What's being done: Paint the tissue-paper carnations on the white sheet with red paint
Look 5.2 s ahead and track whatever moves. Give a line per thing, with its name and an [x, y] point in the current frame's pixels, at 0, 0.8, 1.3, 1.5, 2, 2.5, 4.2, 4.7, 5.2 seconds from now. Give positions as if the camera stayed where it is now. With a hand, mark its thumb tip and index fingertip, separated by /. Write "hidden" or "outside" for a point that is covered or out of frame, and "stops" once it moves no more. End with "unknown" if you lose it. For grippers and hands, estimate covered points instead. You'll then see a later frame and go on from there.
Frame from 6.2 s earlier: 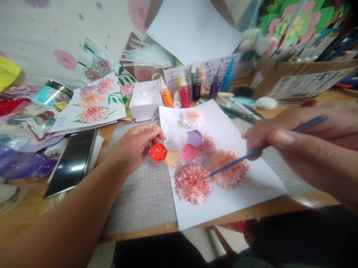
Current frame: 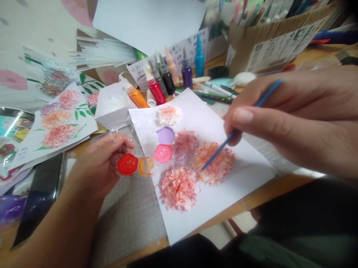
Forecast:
thin blue paintbrush: [238, 130] [236, 129] [235, 129] [229, 130] [229, 144] [229, 143] [238, 125] [254, 142] [242, 149]

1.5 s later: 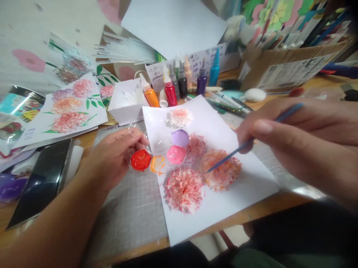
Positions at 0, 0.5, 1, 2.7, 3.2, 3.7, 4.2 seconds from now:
thin blue paintbrush: [252, 139] [250, 152] [249, 151] [260, 136] [274, 153] [262, 158] [258, 160]
right hand: [247, 129]/[247, 150] [241, 135]/[246, 156] [238, 133]/[242, 155] [271, 139]/[253, 129] [275, 141]/[265, 149] [260, 149]/[249, 158] [252, 150]/[252, 165]

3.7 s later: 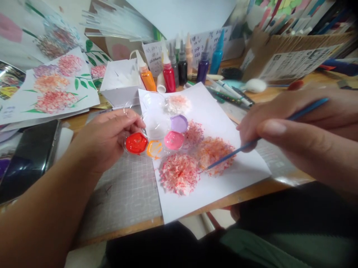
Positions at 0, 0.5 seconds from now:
right hand: [262, 127]/[248, 139] [253, 128]/[250, 145]

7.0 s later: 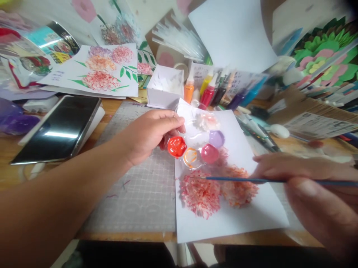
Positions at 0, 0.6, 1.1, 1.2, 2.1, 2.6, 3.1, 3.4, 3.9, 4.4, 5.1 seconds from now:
thin blue paintbrush: [282, 181] [299, 174] [334, 186] [353, 193] hidden outside outside hidden hidden hidden hidden
clear plastic paint palette: [195, 141] [202, 138] hidden hidden hidden hidden hidden hidden hidden hidden hidden
white sheet with tissue-paper carnations: [224, 167] [224, 167] [224, 167] [224, 167] [224, 167] [224, 167] [224, 167] [224, 167] [224, 167] [215, 161] [296, 178]
left hand: [184, 121]/[182, 132] [183, 120]/[181, 131] [172, 107]/[173, 114] [173, 106]/[173, 114] [121, 122]/[120, 129] [90, 149]/[98, 154] [109, 134]/[116, 138] [120, 126]/[126, 137] [121, 124]/[115, 121] [184, 97]/[178, 96] [149, 75]/[142, 62]
right hand: [276, 184]/[261, 174] [311, 173]/[293, 167] unknown

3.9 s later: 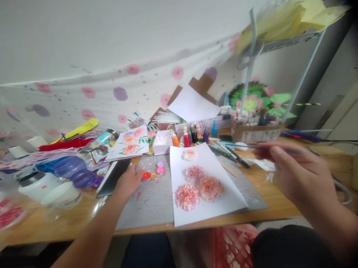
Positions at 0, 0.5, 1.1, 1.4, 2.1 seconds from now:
thin blue paintbrush: [263, 148] [273, 150] [276, 145] [253, 140] [235, 139]
white sheet with tissue-paper carnations: [200, 179] [199, 179] [187, 166] [175, 161] [176, 165]
left hand: [144, 168]/[141, 168] [173, 145]/[171, 145] [152, 148]/[149, 145] [141, 167]/[135, 166] [138, 176]/[135, 174]
right hand: [270, 149]/[263, 146] [275, 148]/[267, 147] [279, 153]/[264, 149] [244, 156]/[243, 148] [223, 147]/[224, 142]

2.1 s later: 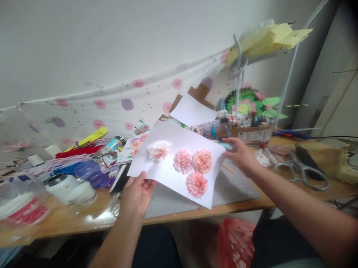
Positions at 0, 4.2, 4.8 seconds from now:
thin blue paintbrush: [229, 138] hidden [217, 159]
white sheet with tissue-paper carnations: [179, 162] [194, 167] [194, 167]
left hand: [147, 173]/[145, 170] [176, 163]/[176, 165] [178, 165]/[179, 166]

